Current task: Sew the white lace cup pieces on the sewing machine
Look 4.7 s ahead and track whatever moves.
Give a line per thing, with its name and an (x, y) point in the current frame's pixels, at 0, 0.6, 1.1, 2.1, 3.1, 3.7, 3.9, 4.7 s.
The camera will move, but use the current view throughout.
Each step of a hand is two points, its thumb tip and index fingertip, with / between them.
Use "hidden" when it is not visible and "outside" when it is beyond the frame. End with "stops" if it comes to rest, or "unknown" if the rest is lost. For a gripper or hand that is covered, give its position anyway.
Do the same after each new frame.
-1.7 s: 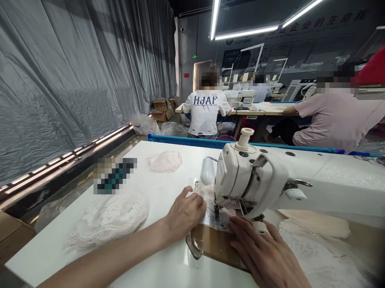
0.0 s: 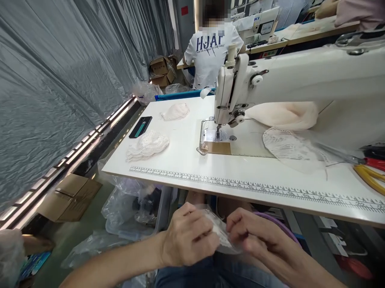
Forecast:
white lace cup piece: (219, 231) (220, 227) (211, 227) (210, 226) (224, 231) (226, 223) (224, 231) (223, 219)
left hand: (211, 230)/(215, 239) (218, 224)/(218, 228) (228, 221)/(219, 233) (227, 212)/(219, 226) (227, 223)/(227, 233) (239, 216)/(230, 227) (236, 221)/(227, 231) (234, 228)/(227, 230)
right hand: (235, 241)/(234, 248) (225, 240)/(220, 216) (231, 229)/(223, 228) (227, 228)/(224, 226) (245, 235)/(235, 243) (267, 247)/(256, 228) (234, 235)/(232, 226) (244, 226)/(235, 224)

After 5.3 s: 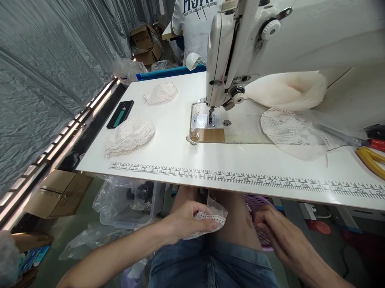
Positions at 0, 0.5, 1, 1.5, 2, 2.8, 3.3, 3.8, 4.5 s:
white lace cup piece: (212, 218) (212, 225) (214, 225) (221, 233) (222, 243) (219, 246) (226, 246) (223, 182) (212, 128)
left hand: (225, 226)/(218, 223) (234, 238)/(225, 231) (229, 238)/(222, 233) (236, 244)/(228, 239) (238, 265)/(231, 250) (219, 259)/(213, 247) (231, 271)/(218, 255) (209, 183)/(195, 173) (205, 135)/(213, 137)
right hand: (260, 222)/(258, 230) (228, 225)/(224, 234) (283, 230)/(283, 241) (250, 230)/(251, 240) (232, 271)/(219, 236) (228, 257)/(231, 258) (229, 260)/(234, 259) (240, 175)/(236, 170) (220, 131)/(215, 130)

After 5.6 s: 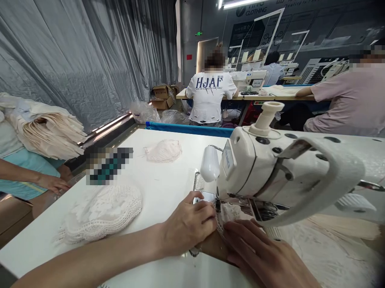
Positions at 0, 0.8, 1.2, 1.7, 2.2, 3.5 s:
left hand: (211, 217)/(216, 223) (214, 225)/(225, 226) (214, 224)/(223, 221) (210, 219)/(221, 218) (206, 215)/(215, 213) unknown
right hand: (234, 244)/(222, 232) (235, 255)/(221, 244) (235, 256)/(225, 225) (229, 271)/(223, 235) (232, 248)/(222, 231) unknown

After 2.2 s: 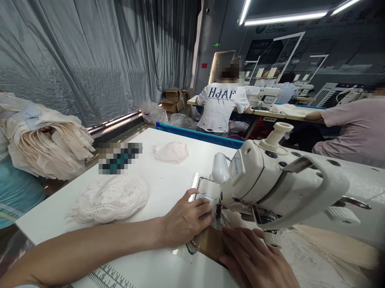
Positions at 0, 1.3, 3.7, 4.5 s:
white lace cup piece: (310, 262) (310, 262) outside outside

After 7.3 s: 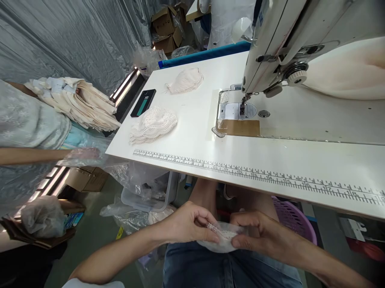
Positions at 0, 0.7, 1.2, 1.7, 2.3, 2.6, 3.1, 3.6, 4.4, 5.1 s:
white lace cup piece: (223, 237) (224, 240) (225, 239) (224, 239) (223, 237) (224, 236) (224, 238) (220, 243) (214, 242) (220, 246)
white lace cup piece: (221, 242) (224, 245) (225, 244) (225, 244) (223, 241) (223, 241) (224, 243) (219, 248) (214, 246) (220, 251)
left hand: (224, 246)/(221, 234) (215, 239)/(220, 236) (227, 244)/(226, 237) (218, 246)/(221, 237) (218, 240)/(218, 234) (217, 239)/(217, 234) (216, 241)/(215, 234) (217, 247)/(216, 239) (215, 231)/(216, 235) (216, 246)/(219, 240)
right hand: (232, 245)/(236, 246) (230, 248)/(240, 251) (230, 247)/(240, 250) (231, 249)/(240, 253) (233, 250)/(239, 252) (233, 248)/(237, 249) (237, 243)/(243, 253) (231, 247)/(233, 253) (224, 247)/(233, 254) (232, 255)/(236, 259)

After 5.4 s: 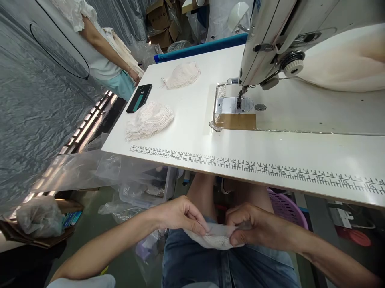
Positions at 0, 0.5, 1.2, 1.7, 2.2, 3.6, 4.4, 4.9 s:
white lace cup piece: (217, 237) (216, 237) (215, 234) (216, 233) (234, 170) (244, 152) (241, 144) (253, 152)
white lace cup piece: (217, 242) (216, 242) (215, 239) (223, 238) outside outside stops
left hand: (211, 237)/(212, 231) (211, 236)/(212, 230) (210, 236)/(211, 229) (213, 224)/(208, 222) (278, 156)/(257, 155) (230, 171)/(231, 173) (235, 167)/(228, 174) (228, 165)/(227, 173)
right hand: (228, 244)/(233, 248) (227, 241)/(233, 248) (226, 238)/(232, 244) (233, 226)/(256, 243) outside (263, 186)/(250, 177) unknown

